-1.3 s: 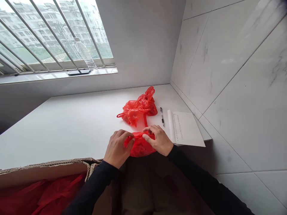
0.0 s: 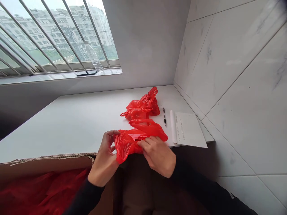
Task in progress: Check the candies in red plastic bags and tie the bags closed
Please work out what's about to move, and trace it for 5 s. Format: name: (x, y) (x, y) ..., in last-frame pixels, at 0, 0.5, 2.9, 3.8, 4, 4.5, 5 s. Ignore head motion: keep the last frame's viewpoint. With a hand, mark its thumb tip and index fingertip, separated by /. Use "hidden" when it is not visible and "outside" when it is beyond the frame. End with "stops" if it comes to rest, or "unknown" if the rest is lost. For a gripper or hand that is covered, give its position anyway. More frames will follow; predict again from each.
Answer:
red plastic bag of candies: (137, 139) (140, 145) (149, 145) (152, 165) (156, 193) (150, 169) (147, 184)
left hand: (129, 145)/(121, 135) (124, 140)/(127, 135) (139, 152)/(140, 137) (128, 152)/(132, 143) (159, 169)/(160, 179) (137, 150)/(141, 151) (153, 170)/(150, 174)
right hand: (144, 149)/(138, 145) (148, 144)/(147, 139) (162, 146)/(154, 145) (172, 159)/(164, 148) (147, 172)/(146, 168) (167, 151)/(162, 157) (140, 178)/(135, 159)

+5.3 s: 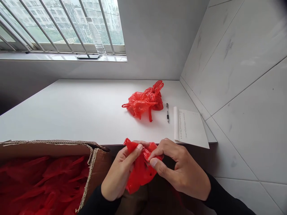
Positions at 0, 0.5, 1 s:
red plastic bag of candies: (140, 169) (152, 175) (146, 164)
left hand: (145, 146)/(147, 149) (146, 167)/(152, 161) (138, 166)/(147, 150)
right hand: (154, 161)/(152, 165) (149, 155)/(141, 153) (157, 154)/(158, 160)

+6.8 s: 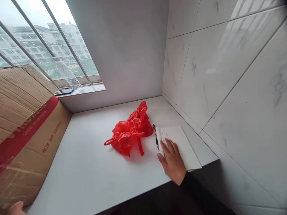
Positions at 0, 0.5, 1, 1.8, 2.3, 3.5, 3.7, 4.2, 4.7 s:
white notepad: (178, 148) (157, 144) (146, 138) stops
black and clear pen: (156, 137) (156, 137) (133, 130) (167, 125) (178, 153) (181, 154) stops
pile of tied red plastic bags: (131, 131) (123, 128) (118, 124) stops
right hand: (160, 154)/(160, 142) (137, 143)/(140, 139) (133, 136)/(135, 138) (149, 134)/(148, 133) (150, 151)/(149, 151) stops

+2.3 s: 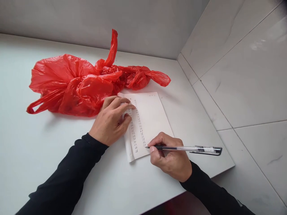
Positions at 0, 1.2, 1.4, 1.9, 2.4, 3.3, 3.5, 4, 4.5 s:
black and clear pen: (185, 149) (190, 153) (190, 153) (191, 153) (193, 151) (193, 151) (193, 151) (198, 152) (186, 138)
left hand: (127, 114)/(135, 110) (131, 114)/(137, 110) (130, 113)/(137, 109) (130, 114)/(137, 110) (130, 114)/(138, 110) (128, 109)/(137, 108) (127, 108)/(137, 107) (121, 106)/(127, 96) (117, 103)/(118, 91)
right hand: (153, 150)/(151, 151) (155, 151)/(152, 152) (155, 152)/(153, 153) (156, 152)/(154, 153) (156, 149)/(154, 151) (157, 151)/(155, 154) (155, 150)/(154, 152) (161, 145)/(158, 145) (163, 123)/(159, 130)

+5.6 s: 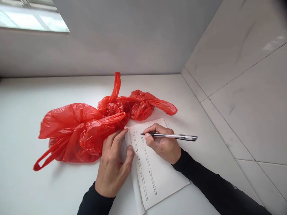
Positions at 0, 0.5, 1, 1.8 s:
black and clear pen: (170, 136) (169, 134) (169, 134) (178, 121)
right hand: (146, 135)/(143, 133) (145, 135)/(144, 134) (145, 136)/(144, 134) (160, 119)/(158, 128)

